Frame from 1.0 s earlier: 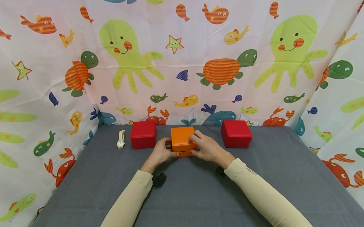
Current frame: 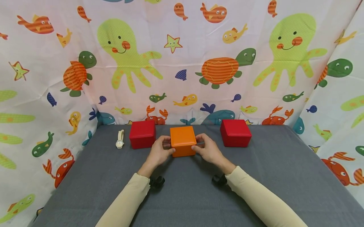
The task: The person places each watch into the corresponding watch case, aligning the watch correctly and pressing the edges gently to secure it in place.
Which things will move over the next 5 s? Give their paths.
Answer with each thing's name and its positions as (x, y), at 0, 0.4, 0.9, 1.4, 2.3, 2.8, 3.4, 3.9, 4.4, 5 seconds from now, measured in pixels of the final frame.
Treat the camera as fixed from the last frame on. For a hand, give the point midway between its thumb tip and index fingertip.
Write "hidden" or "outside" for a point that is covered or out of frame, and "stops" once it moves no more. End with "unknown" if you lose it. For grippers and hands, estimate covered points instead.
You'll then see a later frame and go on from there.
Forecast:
orange watch case: (183, 141) (184, 138) (185, 131) stops
red watch case: (142, 134) (142, 134) (142, 134) (142, 134) (142, 134) (143, 135) (143, 135) (145, 135) (149, 140) (149, 140)
left hand: (175, 143) (175, 138) (178, 132) (178, 133) (149, 139) (134, 138) (136, 136) (139, 139) (143, 144) (144, 147)
right hand: (195, 142) (195, 139) (196, 132) (198, 134) (170, 138) (155, 135) (153, 134) (155, 136) (160, 140) (159, 143)

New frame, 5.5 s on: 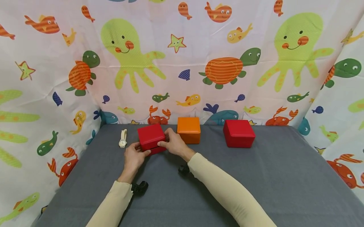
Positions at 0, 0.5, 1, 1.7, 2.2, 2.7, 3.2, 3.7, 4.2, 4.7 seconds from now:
right hand: (163, 140) (163, 138) (159, 141) (161, 143) (160, 140) (157, 135) (155, 127) (153, 120) (153, 117) (156, 117)

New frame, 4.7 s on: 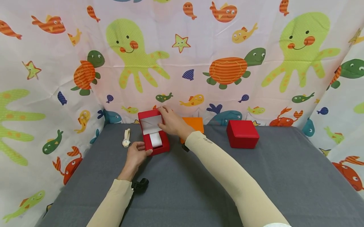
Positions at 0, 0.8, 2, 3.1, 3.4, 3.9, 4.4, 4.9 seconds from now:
cream-strapped wristwatch: (126, 143) (126, 143) (126, 143) (128, 139) (128, 140) (129, 141) (129, 140) (134, 135)
left hand: (150, 146) (137, 139) (128, 143) (130, 141) (130, 141) (130, 140) (129, 139) (134, 136)
right hand: (160, 117) (162, 130) (156, 141) (156, 140) (156, 137) (157, 138) (156, 136) (159, 133)

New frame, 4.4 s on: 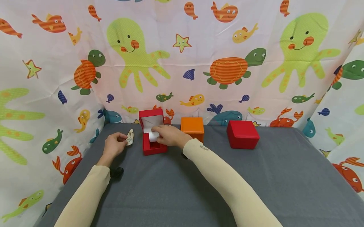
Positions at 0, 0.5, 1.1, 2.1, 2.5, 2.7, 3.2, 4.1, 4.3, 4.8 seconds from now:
cream-strapped wristwatch: (130, 140) (134, 136) (152, 139) (172, 142) stops
white watch cushion: (154, 136) (155, 135) (168, 145) (181, 145) (181, 145) (180, 144) (178, 141) stops
left hand: (129, 139) (134, 136) (152, 138) (174, 143) (178, 146) (177, 145) (175, 143) stops
right hand: (156, 136) (159, 133) (171, 136) (183, 135) (184, 136) (183, 136) (181, 140) stops

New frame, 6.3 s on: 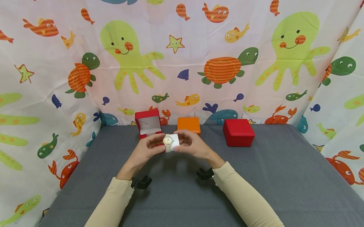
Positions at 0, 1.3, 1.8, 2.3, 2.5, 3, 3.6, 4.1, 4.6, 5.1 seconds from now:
cream-strapped wristwatch: (168, 141) (171, 145) (171, 146) (172, 147) (171, 147) (171, 148) (170, 149) (169, 148) (168, 146) (169, 144)
left hand: (167, 141) (172, 145) (173, 146) (174, 148) (174, 149) (175, 149) (173, 148) (172, 147) stops

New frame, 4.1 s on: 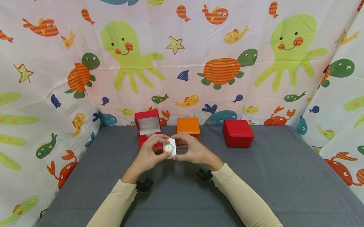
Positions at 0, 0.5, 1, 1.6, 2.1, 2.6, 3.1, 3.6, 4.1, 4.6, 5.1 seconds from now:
cream-strapped wristwatch: (168, 148) (168, 146) (169, 145) (167, 144) (155, 140) (148, 137) stops
white watch cushion: (170, 148) (169, 148) (170, 145) (168, 145) (156, 141) (150, 139) stops
left hand: (171, 147) (170, 145) (171, 145) (168, 146) (156, 142) (151, 140) (152, 140) (152, 142) (148, 141) (146, 144) (146, 144)
right hand: (173, 148) (172, 147) (173, 146) (171, 145) (159, 141) (153, 138) (153, 139) (153, 141) (157, 119) (154, 116) (154, 116)

